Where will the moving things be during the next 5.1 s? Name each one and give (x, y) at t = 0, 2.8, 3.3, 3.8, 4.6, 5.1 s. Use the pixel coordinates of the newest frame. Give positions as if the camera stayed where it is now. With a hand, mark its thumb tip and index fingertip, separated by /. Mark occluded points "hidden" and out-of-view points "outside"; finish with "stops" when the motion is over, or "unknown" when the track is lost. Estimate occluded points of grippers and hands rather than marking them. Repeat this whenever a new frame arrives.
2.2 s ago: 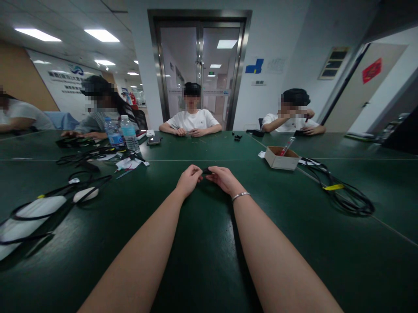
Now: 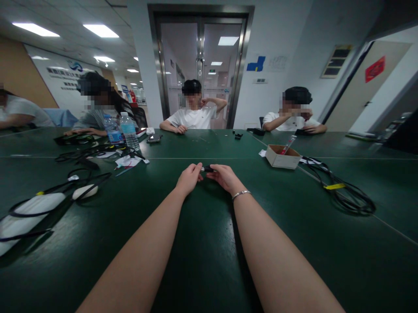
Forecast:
small black connector with metal tip: (208, 169) (218, 170) (213, 171) (214, 170) (209, 170) (210, 169)
right hand: (209, 166)/(209, 167) (213, 176)/(213, 173) (207, 176)/(209, 173) (208, 175)/(208, 173) (211, 173)/(207, 167) (214, 169)/(213, 165)

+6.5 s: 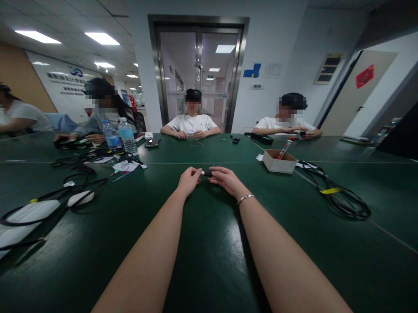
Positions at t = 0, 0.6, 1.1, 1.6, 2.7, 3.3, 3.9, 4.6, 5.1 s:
left hand: (201, 169)/(200, 174) (199, 168)/(198, 181) (197, 169)/(197, 182) (198, 170)/(198, 183) (201, 172)/(201, 173) (201, 170)/(200, 177) stops

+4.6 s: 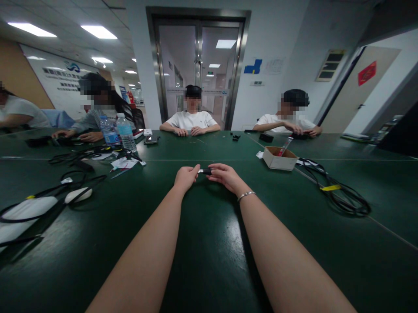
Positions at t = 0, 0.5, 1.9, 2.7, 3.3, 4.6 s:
left hand: (199, 165)/(197, 178) (201, 166)/(198, 176) (200, 168)/(200, 166) stops

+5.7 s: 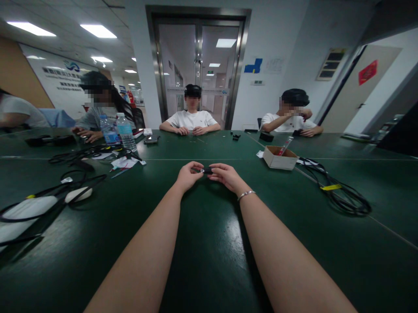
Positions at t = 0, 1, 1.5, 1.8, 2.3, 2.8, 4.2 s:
left hand: (203, 174)/(202, 168) (206, 170)/(204, 171) (203, 166)/(202, 177) (199, 167)/(200, 166) (199, 169)/(201, 167) stops

